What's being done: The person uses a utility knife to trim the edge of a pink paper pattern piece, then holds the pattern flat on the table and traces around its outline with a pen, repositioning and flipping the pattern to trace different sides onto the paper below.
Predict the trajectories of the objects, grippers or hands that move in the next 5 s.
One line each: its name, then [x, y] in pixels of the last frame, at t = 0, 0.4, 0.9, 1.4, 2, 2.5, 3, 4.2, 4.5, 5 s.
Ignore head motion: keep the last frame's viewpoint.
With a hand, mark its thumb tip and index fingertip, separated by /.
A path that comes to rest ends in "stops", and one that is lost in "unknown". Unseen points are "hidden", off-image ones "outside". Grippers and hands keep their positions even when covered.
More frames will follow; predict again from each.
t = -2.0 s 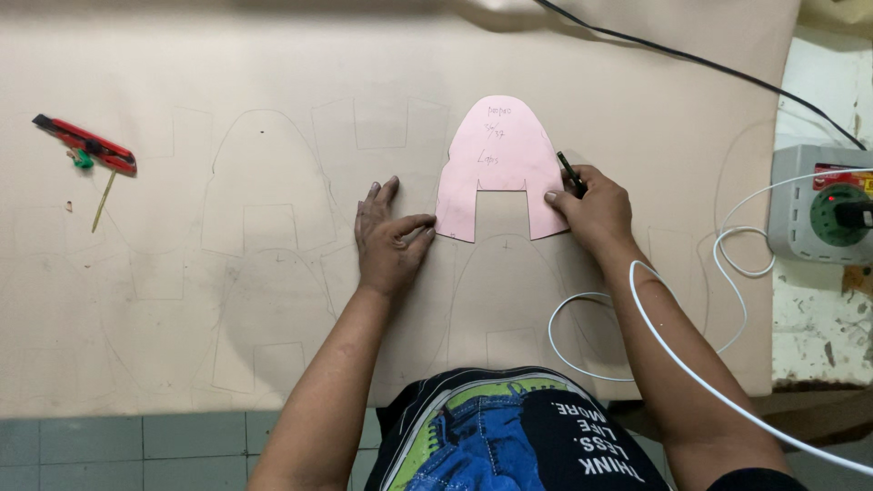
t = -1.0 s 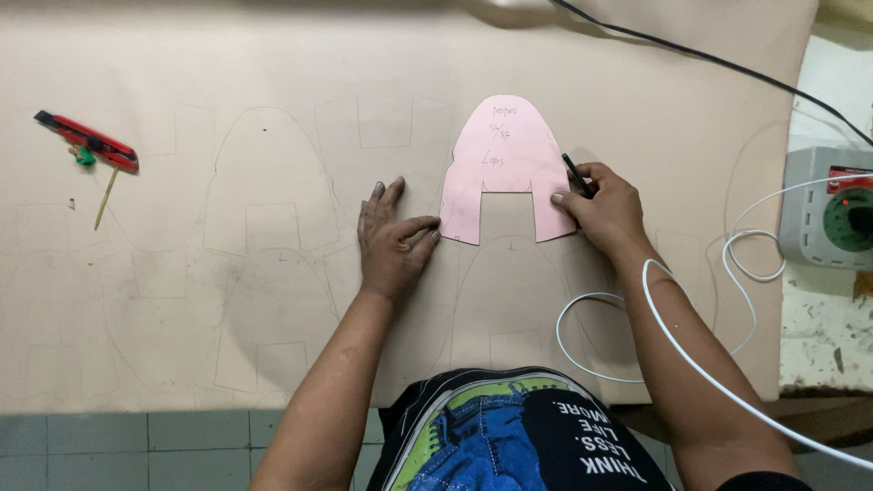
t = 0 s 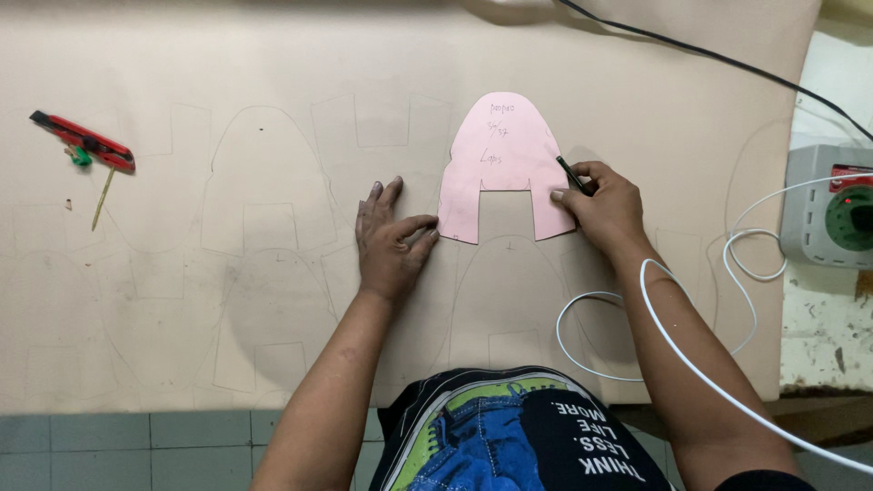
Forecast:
dark green pen: [573, 176] [570, 176] [569, 175] [559, 178] [441, 194] [436, 184] [478, 79] [609, 238] [571, 250] [560, 190]
left hand: [438, 235]/[436, 223] [437, 234]/[435, 223] [437, 233]/[435, 222] [445, 221]/[456, 213] [534, 226]/[530, 187] [538, 226]/[528, 190] [524, 224]/[535, 186] [491, 221]/[515, 186] [477, 216]/[488, 198] [468, 205]/[479, 195]
right hand: [555, 195]/[569, 177] [554, 197]/[568, 177] [553, 194]/[567, 178] [550, 196]/[570, 175] [430, 206]/[437, 205] [427, 192]/[443, 190] [459, 84]/[471, 90] [589, 237]/[592, 235] [554, 249]/[556, 247] [543, 194]/[547, 196]

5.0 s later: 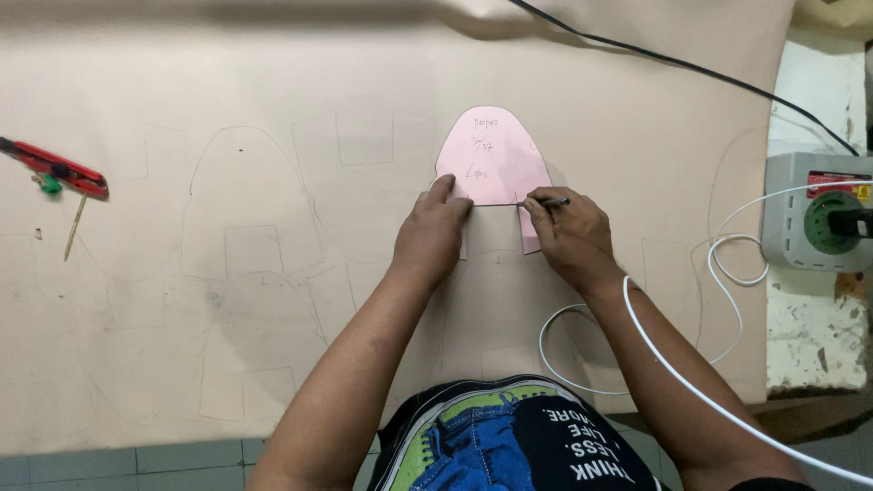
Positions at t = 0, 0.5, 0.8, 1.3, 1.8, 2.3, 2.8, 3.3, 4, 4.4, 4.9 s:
pink paper pattern piece: [491, 169] [493, 169] [492, 170] [492, 169] [481, 165] [559, 212] [607, 196] [598, 194] [594, 179] stops
dark green pen: [546, 202] [491, 209] [502, 262] [462, 269] [635, 229] [771, 305] [694, 183] [673, 177] [682, 163] [673, 161] [674, 163]
left hand: [454, 218]/[465, 206] [448, 226]/[455, 201] [450, 225]/[450, 203] [449, 227]/[449, 202] [463, 244]/[426, 192] [489, 252]/[498, 241] [536, 212]/[535, 175] [521, 204]/[534, 167] [545, 219]/[528, 163] [556, 229]/[526, 165] [556, 228]/[533, 165]
right hand: [528, 207]/[532, 208] [477, 214]/[479, 207] [487, 264]/[487, 259] [451, 275]/[447, 259] [615, 246]/[605, 230] [738, 306]/[727, 301] [660, 201]/[665, 196] [646, 194]/[657, 188] [648, 179]/[656, 176] [645, 182]/[653, 179] [647, 184]/[656, 184]

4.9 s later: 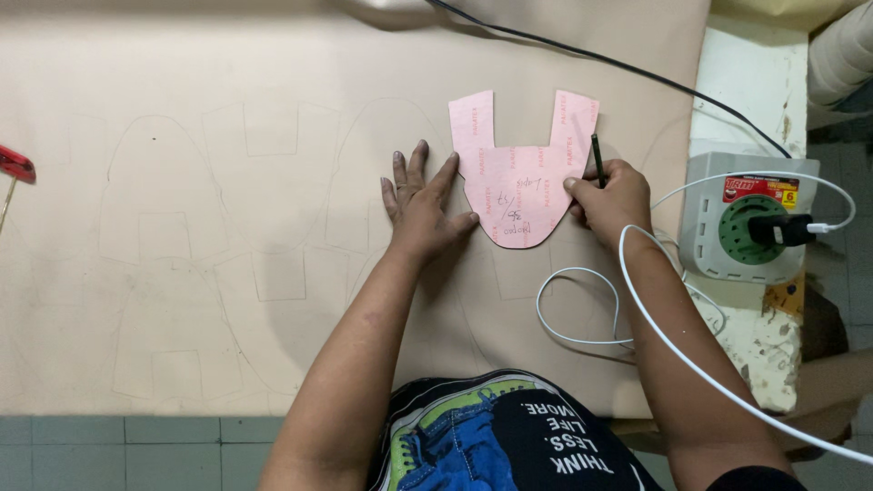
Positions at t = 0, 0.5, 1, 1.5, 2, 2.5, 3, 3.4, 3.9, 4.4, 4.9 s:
pink paper pattern piece: [521, 179] [520, 179] [519, 180] [518, 180] [518, 179] [545, 153] [559, 157] [519, 185] [531, 179] [528, 183] [539, 178]
dark green pen: [597, 160] [590, 159] [587, 161] [582, 164] [576, 167] [478, 170] [456, 140] [456, 77] [497, 68] [528, 108] [572, 109]
left hand: [476, 224]/[455, 159] [475, 224]/[454, 158] [475, 224]/[450, 159] [475, 223]/[451, 158] [475, 217]/[470, 180] [516, 238]/[499, 218] [509, 231]/[504, 207] [495, 207]/[489, 165] [503, 225]/[490, 163] [501, 223]/[490, 162] [507, 200]/[520, 167]
right hand: [569, 182]/[581, 182] [567, 183]/[583, 184] [567, 183]/[582, 184] [566, 184]/[583, 183] [566, 185]/[588, 182] [465, 179]/[472, 177] [441, 153]/[458, 153] [431, 84]/[441, 84] [472, 71]/[478, 75] [507, 114]/[510, 113] [552, 111]/[563, 117]

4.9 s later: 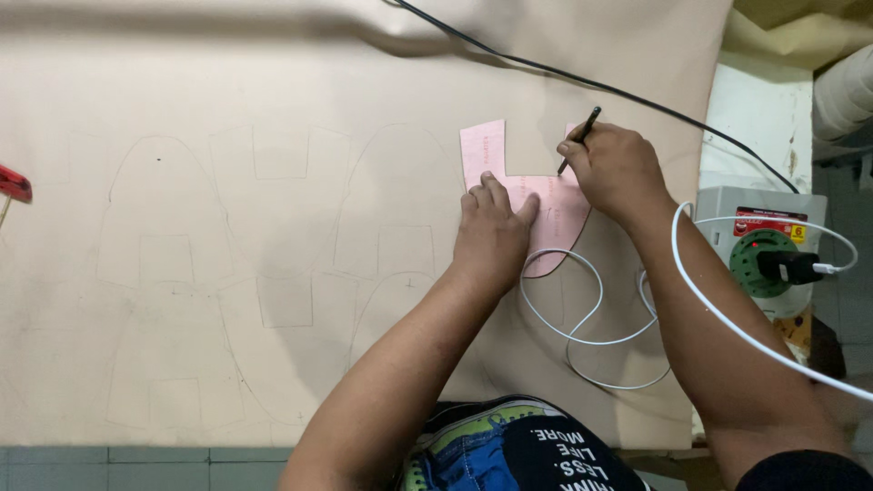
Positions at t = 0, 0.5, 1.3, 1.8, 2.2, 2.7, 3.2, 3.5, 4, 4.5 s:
pink paper pattern piece: [546, 205] [548, 198] [548, 208] [533, 210] [532, 206] [508, 221] [523, 214] [524, 212] [530, 211] [499, 228]
dark green pen: [580, 139] [596, 105] [641, 159] [571, 287] [520, 276] [526, 189] [512, 115] [500, 111] [573, 135] [558, 282]
left hand: [513, 226]/[526, 193] [518, 227]/[542, 196] [519, 227]/[541, 197] [501, 261]/[496, 201] [475, 205]/[486, 188] [472, 194]/[484, 187] [496, 233]/[497, 185] [496, 234]/[496, 184] [493, 221]/[475, 180] [461, 232]/[459, 214]
right hand: [560, 141]/[570, 146] [571, 103]/[576, 108] [620, 158]/[624, 154] [556, 284]/[563, 276] [506, 279]/[511, 270] [503, 190]/[506, 184] [490, 112]/[489, 110] [475, 107]/[474, 106] [569, 158]/[573, 163] [568, 304]/[567, 283]

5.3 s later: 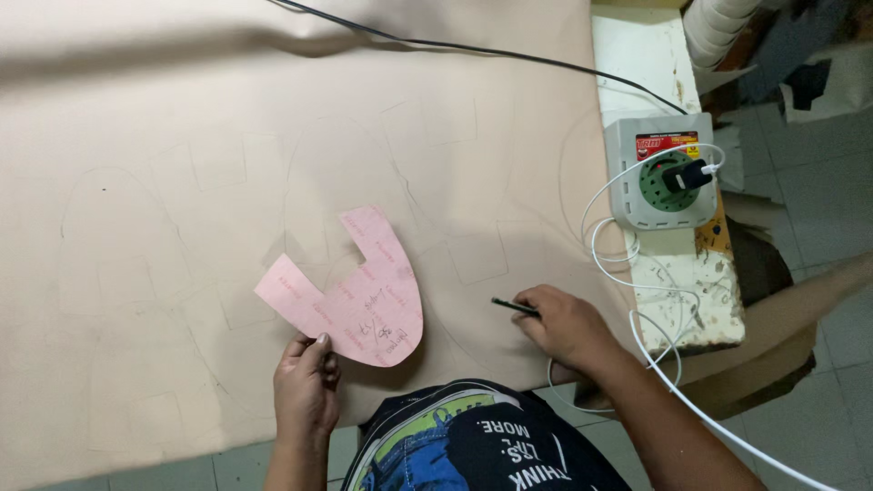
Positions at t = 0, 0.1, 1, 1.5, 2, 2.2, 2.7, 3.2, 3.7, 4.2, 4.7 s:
pink paper pattern piece: [360, 303] [358, 300] [264, 333] [113, 340] [155, 344] [154, 344] [69, 369] outside outside outside outside
dark green pen: [514, 307] [494, 311] [335, 305] [335, 307] [321, 306] [314, 307] [299, 358] [162, 406] [170, 413] [359, 375] [350, 378]
left hand: [322, 338]/[324, 333] [322, 337]/[325, 334] [207, 401]/[221, 366] [74, 411]/[64, 388] [98, 399]/[93, 379] [100, 397]/[93, 380] outside/[3, 434] outside outside outside outside
right hand: [515, 318]/[518, 300] [487, 320]/[486, 304] [324, 327]/[341, 293] [327, 316]/[347, 294] [320, 317]/[336, 295] [307, 316]/[324, 294] [292, 364]/[292, 348] [175, 418]/[159, 386] [182, 428]/[174, 385] [350, 391]/[373, 357] [351, 391]/[371, 357]

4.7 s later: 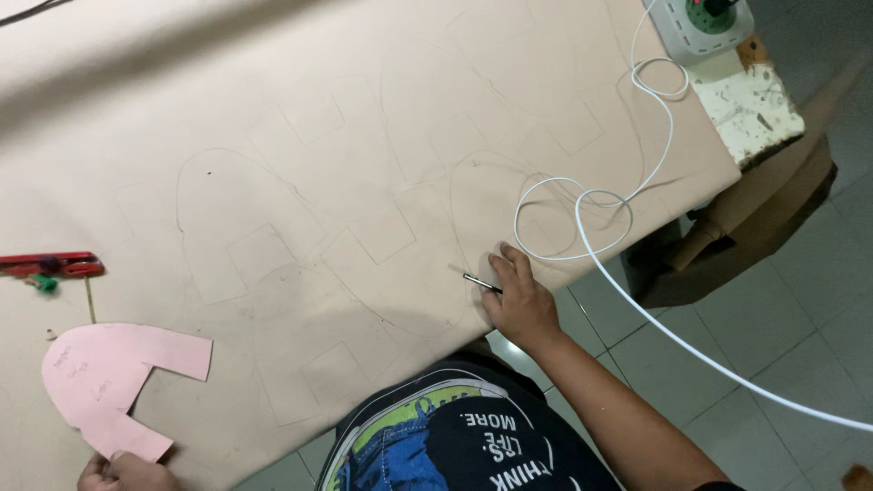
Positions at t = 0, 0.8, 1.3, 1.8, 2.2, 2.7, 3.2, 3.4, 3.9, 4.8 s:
pink paper pattern piece: [112, 375] hidden hidden [163, 375] [162, 368] [64, 385] outside outside outside outside
dark green pen: [482, 282] [484, 277] [478, 275] [475, 274] [486, 267] [497, 262] [493, 266] [495, 269] [508, 261] [505, 261]
right hand: [487, 293]/[493, 257] [488, 286]/[491, 259] [488, 284]/[496, 260] [487, 283]/[491, 253] [492, 275]/[492, 252] [495, 261]/[498, 252] [495, 268]/[493, 248] [497, 271]/[495, 252] [502, 267]/[501, 251] [504, 260]/[506, 246]

